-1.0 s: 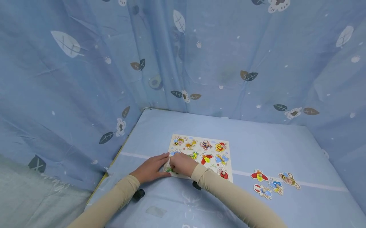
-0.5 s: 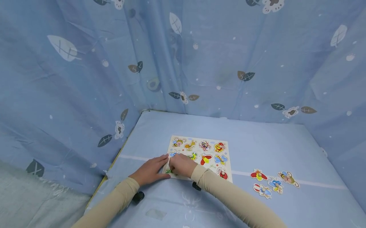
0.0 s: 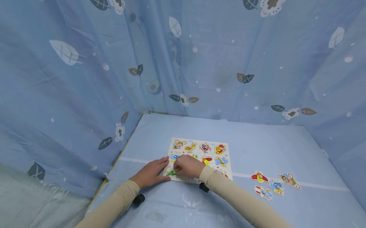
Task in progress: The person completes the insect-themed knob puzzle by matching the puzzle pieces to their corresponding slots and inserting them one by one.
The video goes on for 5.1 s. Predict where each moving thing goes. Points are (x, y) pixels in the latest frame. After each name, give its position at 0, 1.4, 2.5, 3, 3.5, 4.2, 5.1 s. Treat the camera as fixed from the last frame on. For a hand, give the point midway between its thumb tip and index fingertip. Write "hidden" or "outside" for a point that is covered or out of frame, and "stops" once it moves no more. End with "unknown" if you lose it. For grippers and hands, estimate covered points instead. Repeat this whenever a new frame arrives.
red-winged firefly puzzle piece: (260, 177) (259, 178) (211, 161) (206, 162) stops
right hand: (174, 172) (257, 175) (213, 160) (204, 162) unknown

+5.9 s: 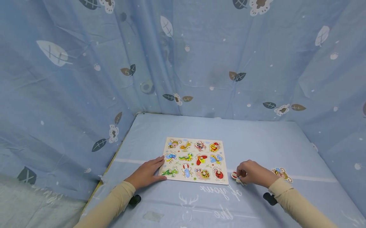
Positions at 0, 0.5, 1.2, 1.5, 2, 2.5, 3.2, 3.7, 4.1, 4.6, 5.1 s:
blue and red stag beetle puzzle piece: (238, 178) (200, 166) (186, 171) stops
blue mosquito puzzle piece: (270, 181) (270, 181) (270, 181) (270, 181) (270, 181) (270, 181) (269, 182) (269, 182) (265, 180) (228, 161) (182, 156)
right hand: (237, 179) (200, 168) (183, 172) stops

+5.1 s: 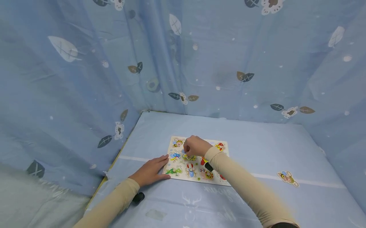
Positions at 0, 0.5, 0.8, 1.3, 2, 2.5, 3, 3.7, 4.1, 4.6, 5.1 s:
blue mosquito puzzle piece: (187, 156) (174, 156) stops
yellow bee puzzle piece: (288, 179) (288, 179) (288, 179) (288, 179) (288, 179) (289, 179) (290, 180) (282, 174) (247, 154) (197, 143) (177, 144)
right hand: (185, 155) (173, 157) (171, 157) (171, 157) (225, 156) (276, 174) (283, 176) (280, 173) (244, 156) (194, 142) (175, 143)

